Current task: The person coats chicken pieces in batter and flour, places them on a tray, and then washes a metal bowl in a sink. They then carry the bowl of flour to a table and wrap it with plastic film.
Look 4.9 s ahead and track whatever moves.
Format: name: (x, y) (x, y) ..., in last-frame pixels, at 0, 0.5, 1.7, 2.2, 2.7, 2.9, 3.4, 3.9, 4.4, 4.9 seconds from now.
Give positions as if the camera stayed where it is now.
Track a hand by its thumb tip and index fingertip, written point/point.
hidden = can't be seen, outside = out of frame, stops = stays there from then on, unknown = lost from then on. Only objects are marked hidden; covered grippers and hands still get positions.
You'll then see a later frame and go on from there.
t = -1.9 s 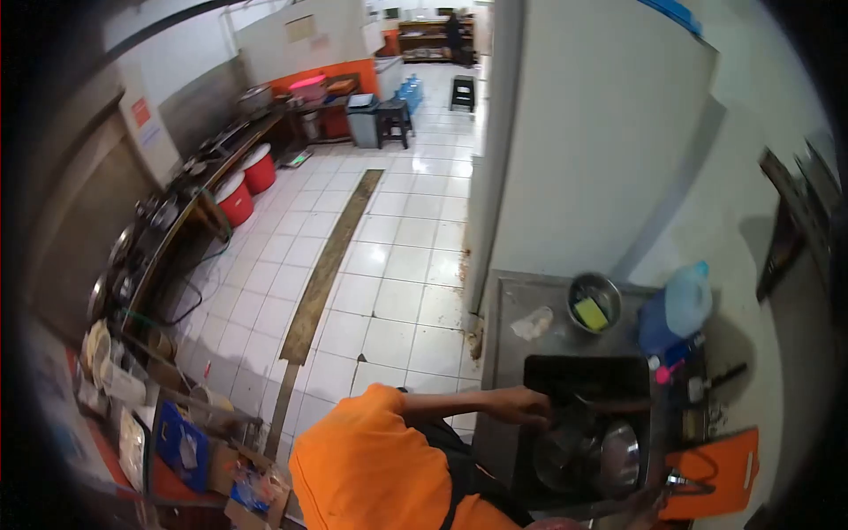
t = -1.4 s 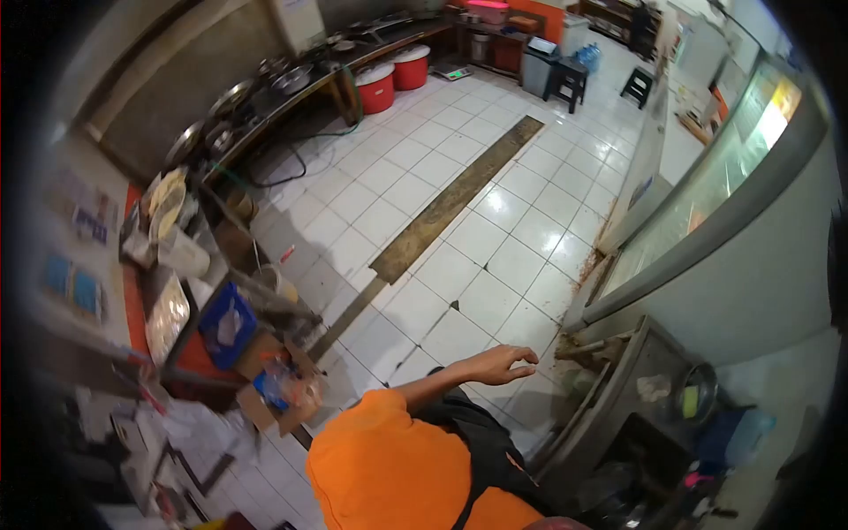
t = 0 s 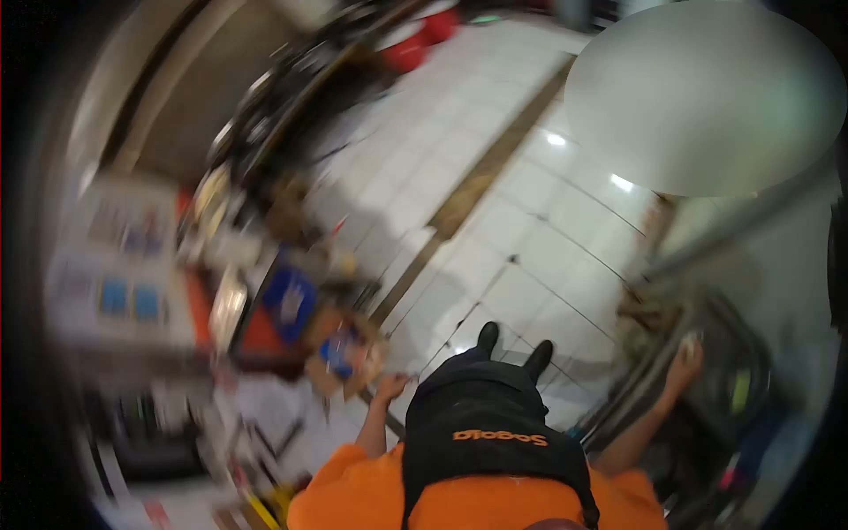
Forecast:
small crumpled plastic wrapper: (692, 344) (387, 361) hidden hidden hidden hidden hidden hidden hidden hidden
translucent plastic pitcher: (238, 249) (238, 249) (228, 241) (258, 239) (291, 237) (306, 236) (598, 394) (650, 467) (625, 474) (635, 420)
metal whisk: hidden hidden hidden hidden hidden hidden (611, 420) (617, 458) (619, 479) hidden
left hand: (410, 376)/(406, 377) (394, 373)/(380, 350) (233, 249)/(238, 247) (239, 231)/(248, 231) (292, 226)/(299, 228) (303, 227)/(310, 230) (565, 398)/(552, 385) (623, 515)/(635, 495) (634, 473)/(640, 457) (641, 404)/(648, 396)
right hand: (681, 347)/(692, 338) (392, 362)/(386, 351) (482, 324)/(488, 323) (415, 262)/(425, 260) (478, 486)/(482, 485) (501, 507)/(507, 507) (599, 521)/(618, 510) (628, 495)/(635, 484) (615, 500)/(618, 491) (631, 447)/(634, 447)

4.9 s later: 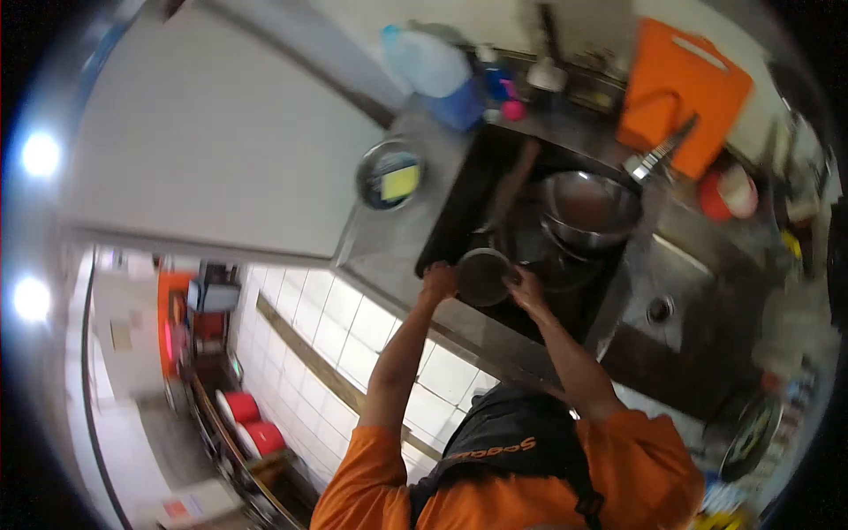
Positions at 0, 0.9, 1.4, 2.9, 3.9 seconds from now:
left hand: (460, 282)/(455, 274) (474, 483)/(477, 487) outside outside outside
right hand: (503, 278)/(511, 266) (369, 402)/(361, 387) (430, 400)/(427, 393) outside outside

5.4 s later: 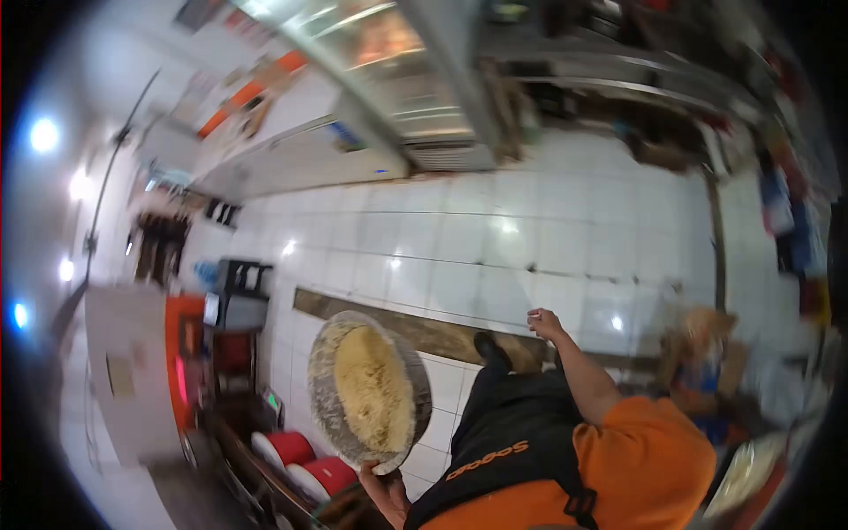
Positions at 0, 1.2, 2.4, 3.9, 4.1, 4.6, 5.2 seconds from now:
metal bowl of flour: (368, 391) (246, 233) (285, 98) stops
roll of plastic film: hidden (277, 78) (277, 78) (266, 87) (255, 108) (253, 121) (270, 132)
left hand: (368, 461)/(364, 448) (267, 282)/(269, 283) (281, 118)/(286, 123) (253, 135)/(252, 133) (244, 117)/(240, 112) (248, 119)/(241, 122) (255, 127)/(250, 134)
right hand: (527, 318)/(528, 315) (364, 155)/(368, 154) (273, 67)/(274, 65) (257, 90)/(260, 84) (245, 107)/(248, 100) (243, 117)/(249, 111) (288, 114)/(297, 118)

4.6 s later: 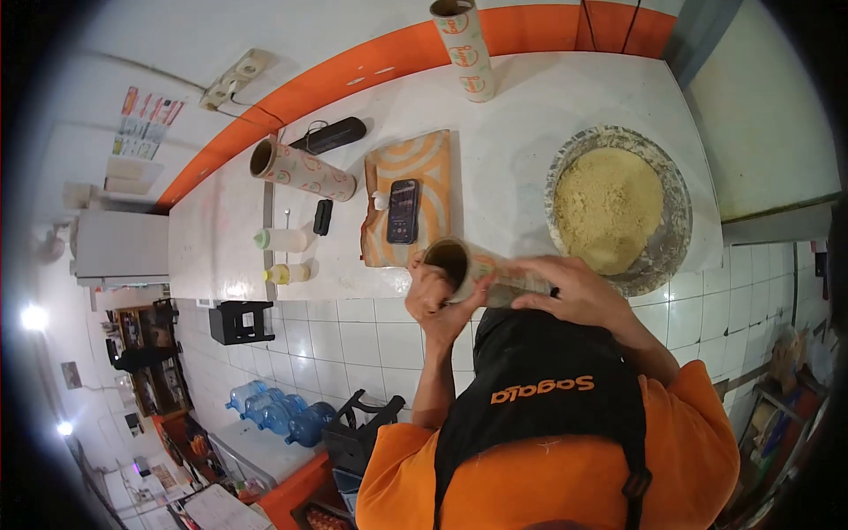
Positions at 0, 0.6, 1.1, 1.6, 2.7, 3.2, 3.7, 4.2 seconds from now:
roll of plastic film: (490, 276) (521, 285) (573, 285) (566, 278) (568, 277) (573, 279) (586, 273) (602, 269)
left hand: (486, 281)/(454, 299) (465, 278)/(447, 299) (528, 285)/(510, 295) (518, 287)/(507, 278) (531, 272)/(532, 268) (546, 293)/(560, 272) (553, 281)/(567, 261) (560, 285)/(554, 273)
right hand: (523, 308)/(518, 268) (634, 265)/(634, 267) (538, 269)/(529, 257) (523, 277)/(525, 271) (573, 304)/(575, 283) (599, 303)/(601, 296) (612, 305)/(622, 284) (641, 309)/(636, 293)

